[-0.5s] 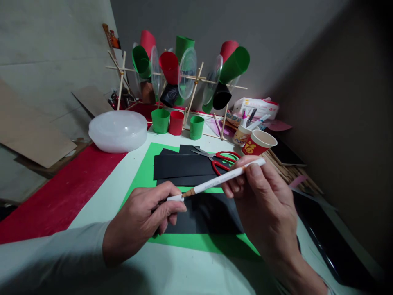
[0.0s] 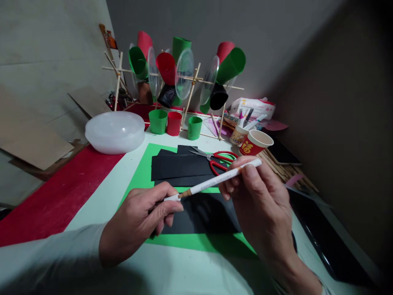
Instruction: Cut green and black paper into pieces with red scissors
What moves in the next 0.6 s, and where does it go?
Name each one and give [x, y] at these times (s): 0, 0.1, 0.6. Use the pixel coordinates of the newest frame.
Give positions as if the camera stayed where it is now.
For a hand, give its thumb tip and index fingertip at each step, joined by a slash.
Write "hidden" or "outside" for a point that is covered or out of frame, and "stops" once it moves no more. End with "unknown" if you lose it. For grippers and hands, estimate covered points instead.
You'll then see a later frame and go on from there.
right hand: [246, 163]/[236, 168] [246, 163]/[236, 168] [238, 174]/[237, 174]

